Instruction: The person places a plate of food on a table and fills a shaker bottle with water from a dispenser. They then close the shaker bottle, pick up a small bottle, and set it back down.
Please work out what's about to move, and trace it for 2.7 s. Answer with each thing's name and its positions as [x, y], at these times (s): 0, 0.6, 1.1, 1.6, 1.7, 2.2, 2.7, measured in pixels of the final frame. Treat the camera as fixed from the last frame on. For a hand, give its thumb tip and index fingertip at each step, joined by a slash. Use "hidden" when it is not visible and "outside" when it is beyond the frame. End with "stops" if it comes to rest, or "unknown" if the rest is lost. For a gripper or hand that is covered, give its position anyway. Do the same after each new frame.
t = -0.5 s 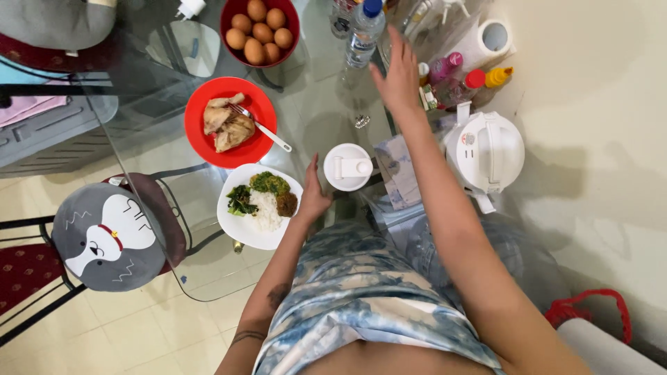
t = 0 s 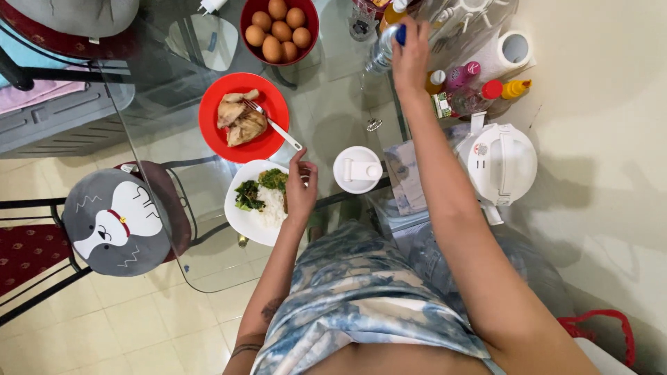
clear water bottle with blue cap: [384, 50] [366, 70] [305, 132] [305, 132] [305, 132] [305, 132] hidden
shaker bottle with white lid: [356, 170] [334, 169] [325, 169] [352, 170] stops
left hand: [315, 168]/[305, 150] [336, 191]/[309, 151] [334, 193]/[303, 155] [241, 213]/[240, 203] [231, 223]/[222, 205] [159, 331]/[120, 330] outside
right hand: [395, 39]/[402, 20] [385, 42]/[392, 17] [372, 118]/[369, 105] [357, 178]/[347, 175] [300, 189]/[297, 170] [193, 287]/[167, 254] [154, 320]/[114, 296]

